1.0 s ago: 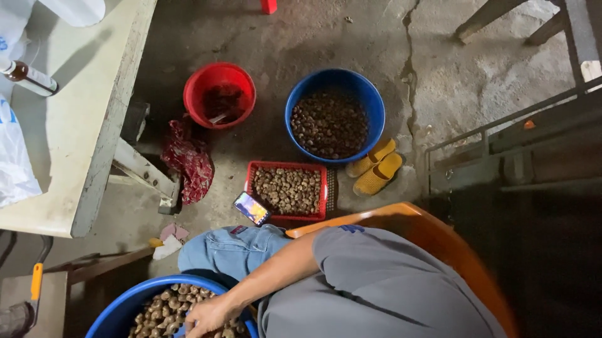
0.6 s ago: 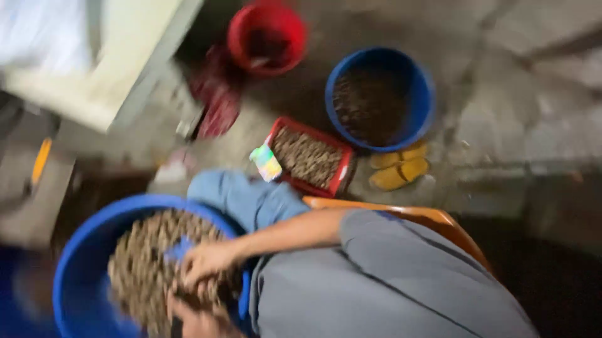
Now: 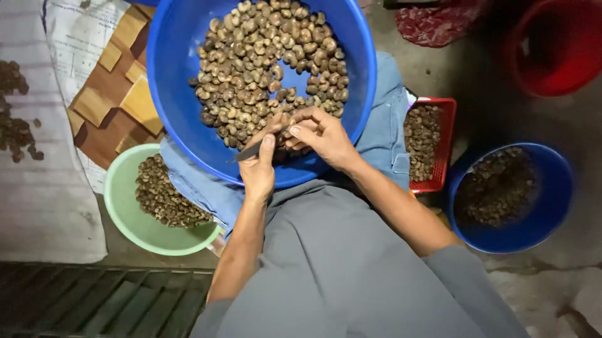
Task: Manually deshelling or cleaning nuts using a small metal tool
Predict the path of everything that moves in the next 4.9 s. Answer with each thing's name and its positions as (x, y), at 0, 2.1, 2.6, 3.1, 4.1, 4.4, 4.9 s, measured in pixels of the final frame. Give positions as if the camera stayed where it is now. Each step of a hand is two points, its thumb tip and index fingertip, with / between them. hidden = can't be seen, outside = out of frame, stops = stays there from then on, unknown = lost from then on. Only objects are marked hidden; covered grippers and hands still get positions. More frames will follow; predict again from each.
small metal knife: (250, 151) hidden hidden hidden (251, 163) (252, 162) (256, 165)
right hand: (295, 130)/(294, 119) (323, 101)/(317, 94) (465, 121)/(456, 122) (400, 93)/(402, 74) (294, 139)/(286, 121) (292, 136)/(286, 118) (297, 143)/(290, 122)

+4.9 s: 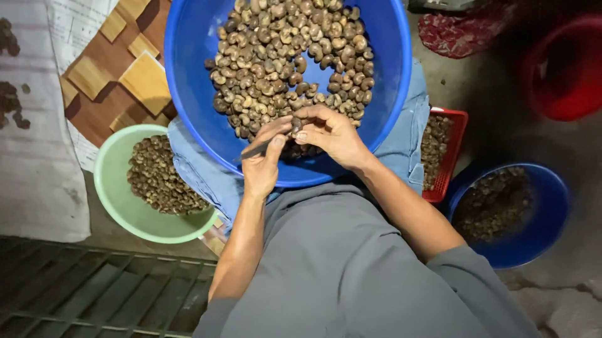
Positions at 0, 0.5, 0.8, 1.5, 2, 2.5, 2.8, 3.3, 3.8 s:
right hand: (301, 136)/(299, 113) (307, 123)/(301, 107) (304, 125)/(299, 106) (305, 130)/(296, 111) (303, 132)/(299, 109) (300, 133)/(300, 111) (300, 133)/(298, 113) (301, 137)/(299, 114) (308, 129)/(301, 116)

